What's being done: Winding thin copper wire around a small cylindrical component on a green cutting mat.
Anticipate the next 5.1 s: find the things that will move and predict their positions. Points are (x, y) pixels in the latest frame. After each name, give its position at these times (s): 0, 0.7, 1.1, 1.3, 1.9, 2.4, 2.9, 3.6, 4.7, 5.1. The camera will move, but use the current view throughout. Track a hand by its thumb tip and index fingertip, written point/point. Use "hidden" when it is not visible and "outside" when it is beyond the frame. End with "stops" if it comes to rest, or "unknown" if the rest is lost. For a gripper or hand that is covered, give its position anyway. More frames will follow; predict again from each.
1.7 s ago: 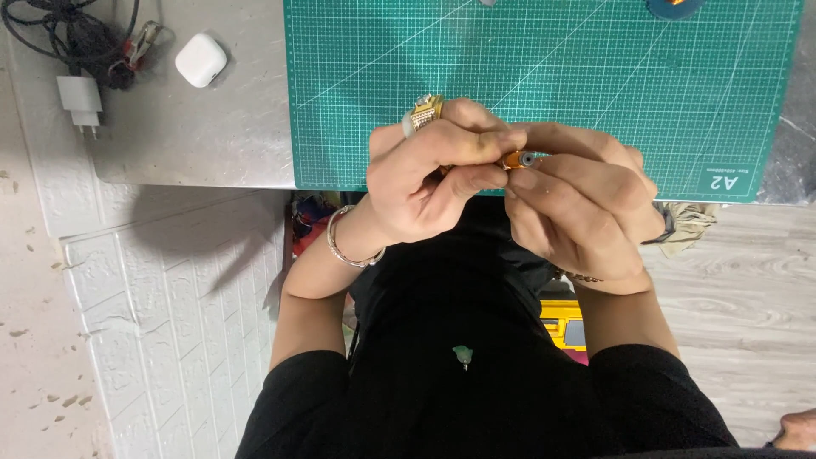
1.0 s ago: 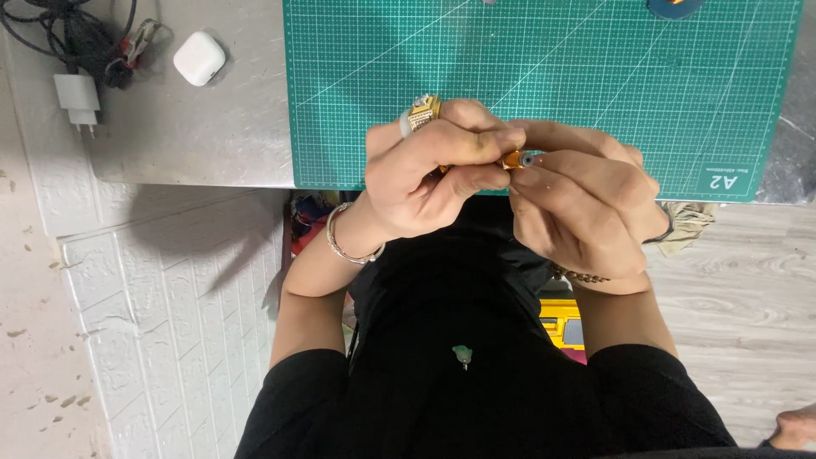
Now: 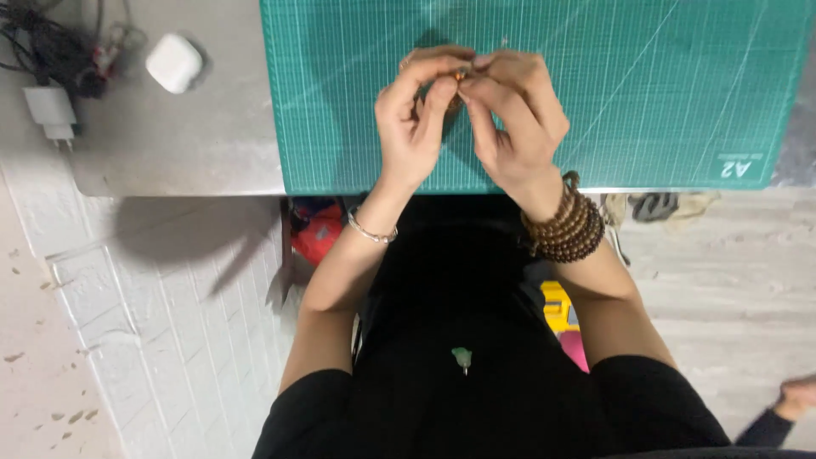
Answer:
small copper-wound cylindrical component: (458, 80) (446, 101) (449, 108) (450, 112) (450, 116) stops
left hand: (447, 77)/(464, 62) (437, 102)/(449, 92) (440, 110)/(453, 98) (440, 113)/(453, 101) (441, 117)/(454, 105) (446, 118)/(452, 105) (439, 125)/(436, 115) stops
right hand: (466, 81)/(465, 76) (458, 99)/(463, 96) (454, 100)/(462, 103) (454, 104)/(462, 104) (454, 108)/(466, 110) (454, 110)/(473, 110) (454, 112)/(462, 112) stops

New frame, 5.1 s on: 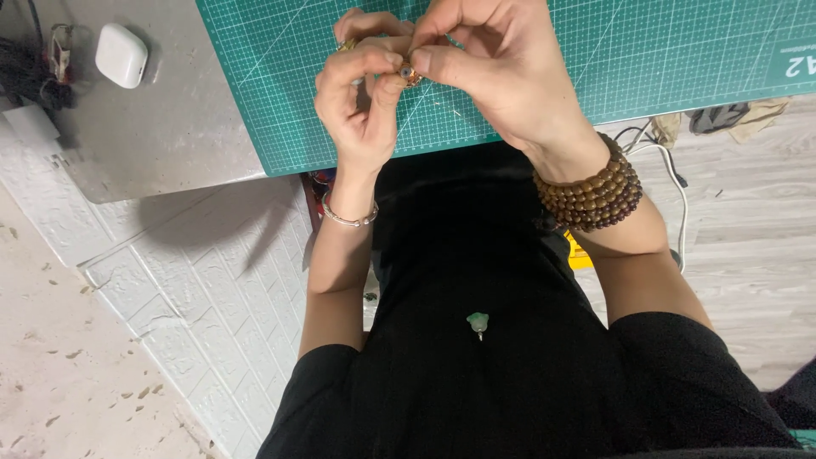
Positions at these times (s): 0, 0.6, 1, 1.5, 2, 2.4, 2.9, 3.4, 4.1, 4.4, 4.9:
small copper-wound cylindrical component: (409, 74) (399, 66) (400, 66) (405, 67) (408, 61) (397, 52) (397, 65) (399, 60) (380, 56) (381, 61) (386, 61)
left hand: (399, 79)/(393, 67) (384, 71)/(381, 55) (388, 70)/(386, 55) (392, 73)/(393, 53) (404, 64)/(407, 46) (398, 52)/(391, 47) (394, 62)/(391, 58) (394, 67)/(388, 46) (368, 60)/(371, 38) (367, 63)/(384, 39) (375, 68)/(385, 44)
right hand: (406, 59)/(413, 55) (402, 55)/(405, 49) (403, 58)/(407, 54) (406, 56)/(412, 51) (412, 51)/(411, 47) (400, 59)/(397, 40) (399, 59)/(400, 50) (402, 59)/(407, 49) (420, 90)/(413, 71) (425, 95)/(411, 83) (424, 96)/(414, 88)

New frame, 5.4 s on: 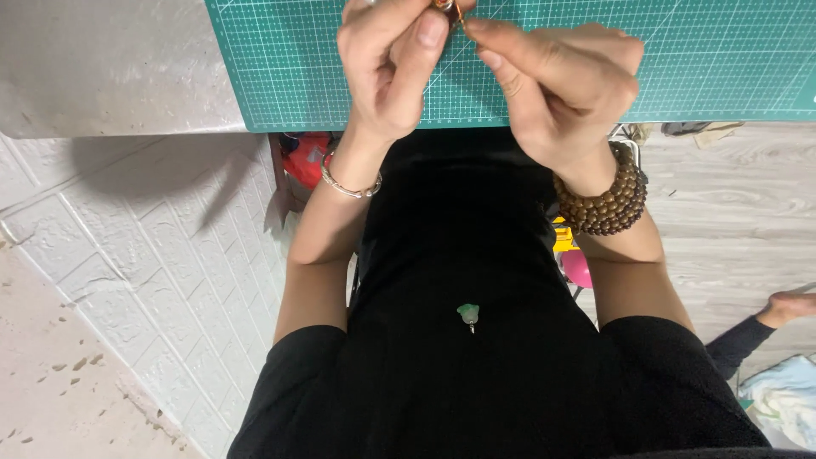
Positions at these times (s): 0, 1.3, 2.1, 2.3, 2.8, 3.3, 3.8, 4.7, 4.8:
left hand: (436, 18)/(471, 1) (452, 19)/(448, 55) (442, 23)/outside (447, 13)/outside (455, 12)/outside (457, 23)/outside (419, 23)/outside (437, 31)/outside (441, 23)/outside
right hand: (481, 48)/(476, 27) (490, 47)/(489, 28) (484, 52)/(483, 33) (481, 50)/(480, 27) (489, 40)/(486, 15) (495, 35)/(493, 5) (486, 38)/(481, 12) (490, 34)/(489, 5) (494, 32)/(491, 2)

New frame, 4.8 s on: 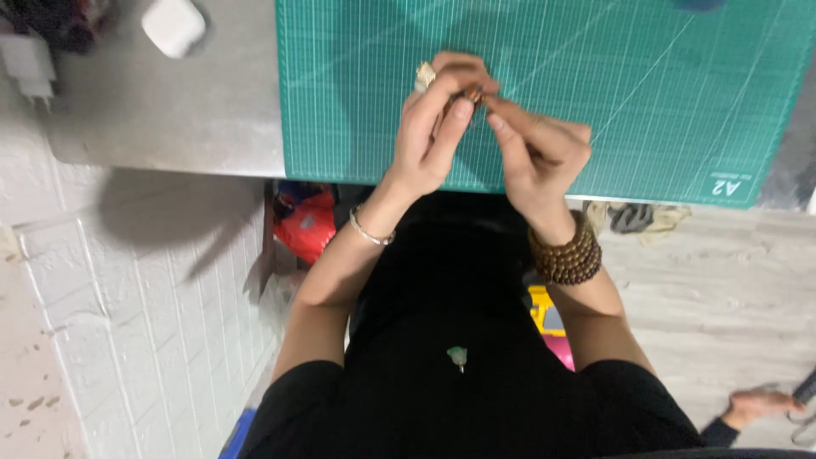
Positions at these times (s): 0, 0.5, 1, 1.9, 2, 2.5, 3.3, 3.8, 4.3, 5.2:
small copper-wound cylindrical component: (472, 96) (469, 97) (475, 92) (465, 104) (470, 106) (473, 114) (469, 118) (471, 121) (479, 120) (484, 98)
left hand: (467, 103)/(496, 87) (466, 106)/(498, 85) (467, 99)/(494, 84) (460, 107)/(460, 93) (463, 110)/(461, 93) (466, 118)/(463, 96) (463, 119)/(466, 98) (466, 122)/(469, 101) (478, 122)/(477, 112) (474, 99)/(475, 92)
right hand: (493, 118)/(491, 101) (487, 116)/(487, 99) (493, 118)/(490, 105) (486, 98)/(480, 102) (498, 92)/(491, 100) (495, 106)/(493, 104) (476, 117)/(479, 110) (475, 121)/(485, 115) (481, 113)/(497, 126) (492, 87)/(495, 105)

